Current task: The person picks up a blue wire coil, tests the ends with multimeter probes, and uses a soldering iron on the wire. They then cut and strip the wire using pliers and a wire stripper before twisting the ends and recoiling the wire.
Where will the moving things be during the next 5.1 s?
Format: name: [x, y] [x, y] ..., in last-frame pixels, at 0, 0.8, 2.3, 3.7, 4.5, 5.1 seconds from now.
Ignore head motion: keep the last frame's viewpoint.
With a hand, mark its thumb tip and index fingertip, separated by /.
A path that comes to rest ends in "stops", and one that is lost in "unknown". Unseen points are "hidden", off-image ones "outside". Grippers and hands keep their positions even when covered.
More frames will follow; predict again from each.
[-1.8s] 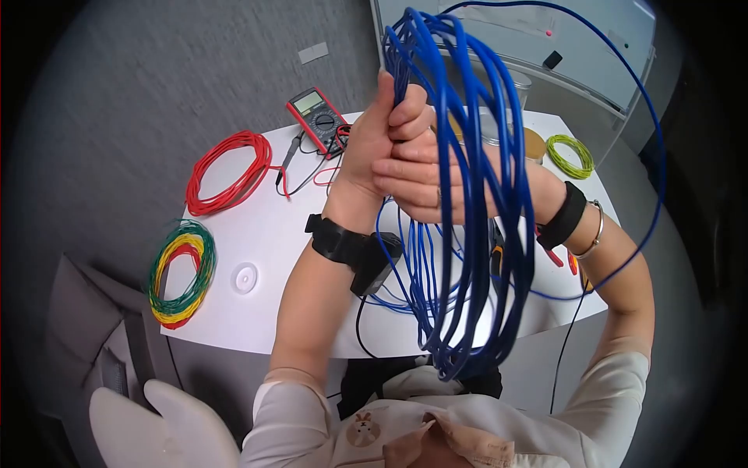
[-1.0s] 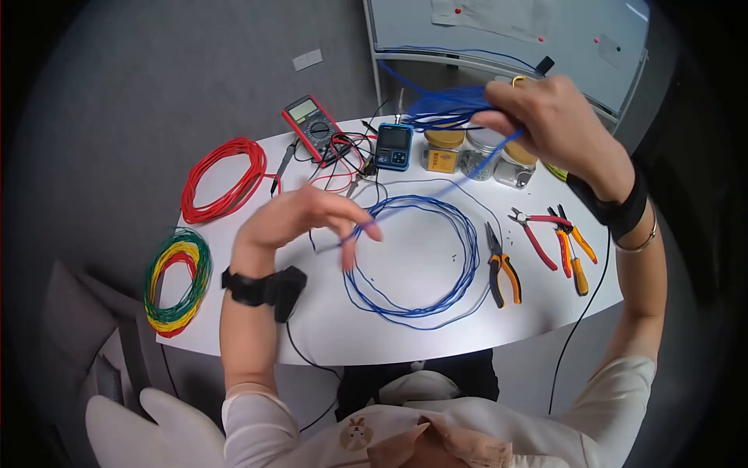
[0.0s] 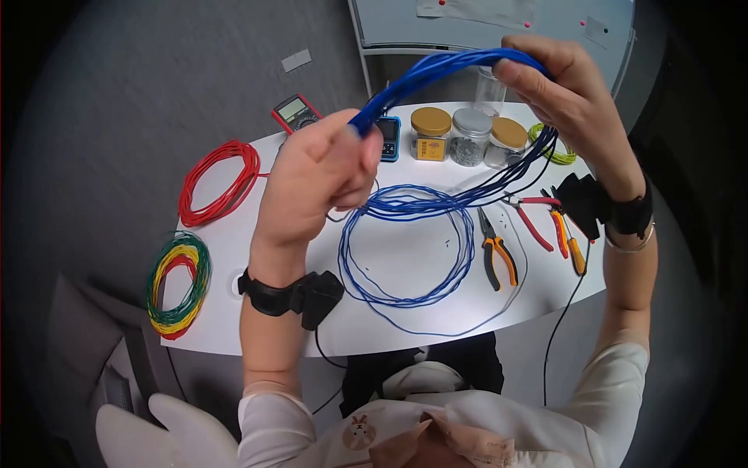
blue wire coil: [450, 131] [411, 118] [337, 87] [392, 162] [433, 114] [428, 89]
orange and black needle-nose pliers: [492, 243] [492, 243] [523, 214] hidden hidden hidden
left hand: [341, 125]/[375, 165] [268, 158]/[340, 194] [197, 142]/[235, 178] [371, 177]/[362, 192] [314, 161]/[377, 153] [304, 137]/[362, 159]
right hand: [503, 77]/[509, 93] [532, 57]/[520, 98] [543, 231]/[551, 229] [456, 190]/[432, 130] [589, 88]/[536, 80] [578, 89]/[536, 73]

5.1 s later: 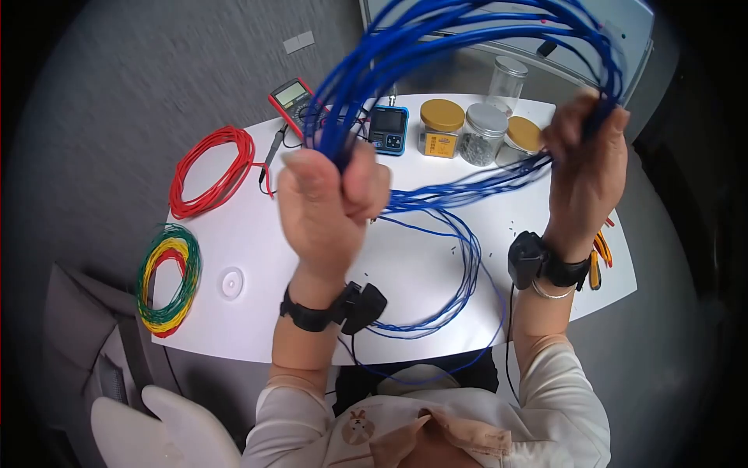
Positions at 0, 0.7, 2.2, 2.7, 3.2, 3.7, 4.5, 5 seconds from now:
blue wire coil: [462, 99] [506, 172] [529, 161] [532, 124] [482, 89] [431, 97] [517, 164] [551, 135]
left hand: [286, 170]/[367, 184] [502, 152]/[467, 144] [554, 122]/[515, 114] [491, 17]/[492, 82] outside/[419, 23] outside/[310, 40] [554, 161]/[518, 149] [439, 82]/[460, 135]
right hand: [633, 123]/[583, 90] [531, 164]/[539, 152] [534, 136]/[540, 115] [612, 105]/[590, 105] [594, 202]/[595, 164] [476, 314]/[468, 300] [534, 162]/[535, 118] [651, 132]/[623, 141]

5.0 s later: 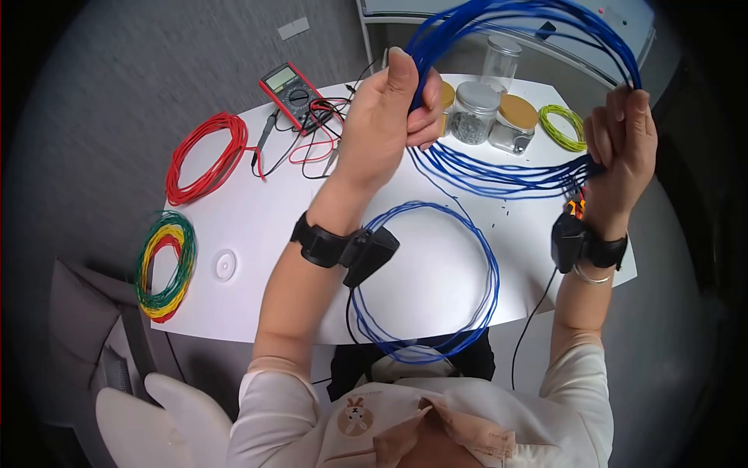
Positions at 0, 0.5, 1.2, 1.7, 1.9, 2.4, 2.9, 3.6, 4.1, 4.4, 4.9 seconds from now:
blue wire coil: [526, 99] [425, 58] [478, 145] [534, 86] [474, 77] [488, 144] [469, 103] [465, 54] [408, 53] [415, 45] [454, 61]
left hand: [395, 50]/[429, 104] [392, 13]/[360, 49] [484, 120]/[448, 101] [393, 27]/[434, 79] outside/[347, 53] [506, 130]/[474, 92] [459, 37]/[422, 28] outside/[328, 31] outside/[284, 34] unknown
right hand: [641, 100]/[611, 109] [527, 136]/[539, 89] [547, 134]/[540, 117] [670, 128]/[630, 118] [613, 85]/[575, 55] [494, 155]/[513, 98] [619, 83]/[583, 73] [648, 74]/[601, 21] [584, 134]/[572, 86] [488, 207]/[492, 148] [449, 180]/[441, 156]

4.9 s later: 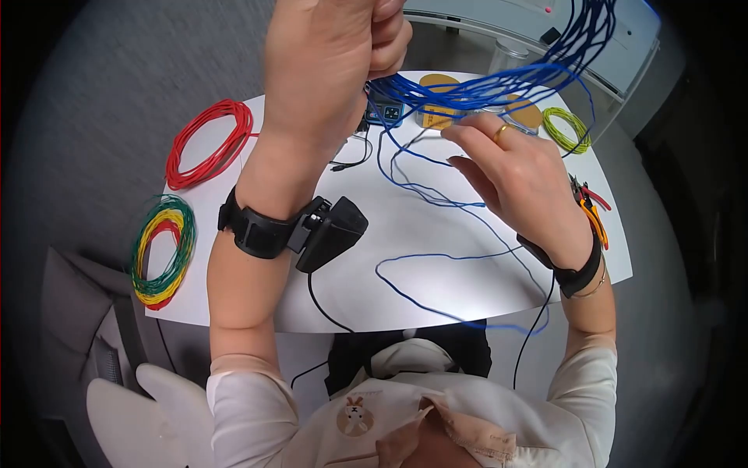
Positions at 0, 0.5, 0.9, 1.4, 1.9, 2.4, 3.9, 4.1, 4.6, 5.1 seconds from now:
blue wire coil: [491, 47] [474, 45] [470, 56] [394, 43] [283, 13] [459, 154] [432, 127] [422, 141] [331, 19] [456, 151]
right hand: [462, 164]/[457, 141] [459, 149]/[439, 129] [499, 124]/[498, 105] [583, 133]/[582, 125] [560, 149]/[557, 149] [482, 165]/[473, 172] unknown

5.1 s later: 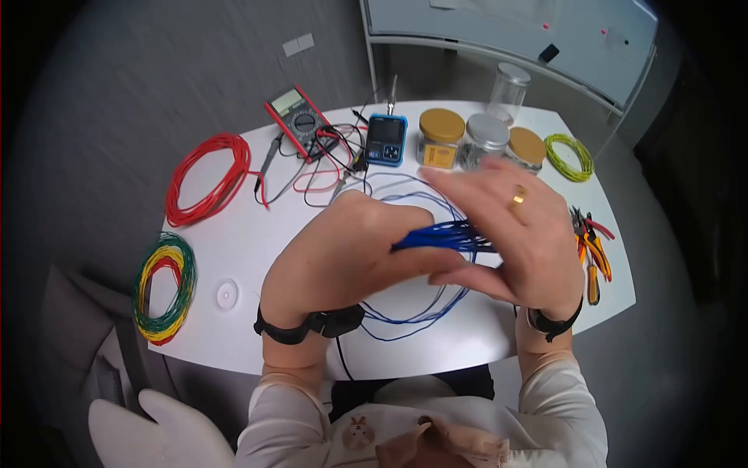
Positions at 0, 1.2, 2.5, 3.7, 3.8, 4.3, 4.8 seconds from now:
blue wire coil: [444, 238] [443, 119] [497, 152] [481, 157] [478, 157] [512, 138] [511, 123]
left hand: [445, 251]/[421, 238] [285, 135]/[352, 149] [394, 201]/[385, 133] [352, 137]/[344, 69] [338, 139]/[323, 58] [404, 291]/[374, 259] [430, 213]/[398, 91]
right hand: [441, 273]/[457, 185] [603, 132]/[552, 129] [631, 153]/[596, 162] [632, 154]/[588, 173] [628, 151]/[584, 173] [646, 157]/[605, 166] [653, 157]/[608, 162]

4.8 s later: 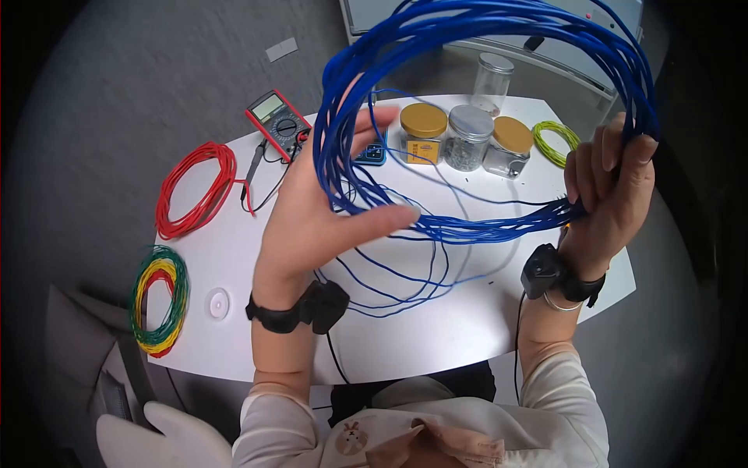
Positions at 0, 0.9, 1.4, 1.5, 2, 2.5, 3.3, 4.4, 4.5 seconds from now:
blue wire coil: [485, 117] [440, 192] [469, 175] [473, 141] [403, 140] [463, 247] [409, 135] [401, 172] [439, 211]
left hand: [398, 224]/[359, 90] [415, 262]/[386, 227] [394, 207]/[378, 176] [346, 183]/[368, 170] [164, 209]/[282, 186] [467, 301]/[432, 220] [207, 199]/[295, 161] [300, 260]/[309, 190] [423, 278]/[371, 219]
right hand: [654, 150]/[602, 155] [482, 185]/[521, 100] [607, 183]/[575, 163] [657, 166]/[606, 158] [594, 153]/[566, 98] [462, 272]/[490, 227] [608, 154]/[575, 80] [605, 224]/[622, 81] [503, 297]/[567, 123]

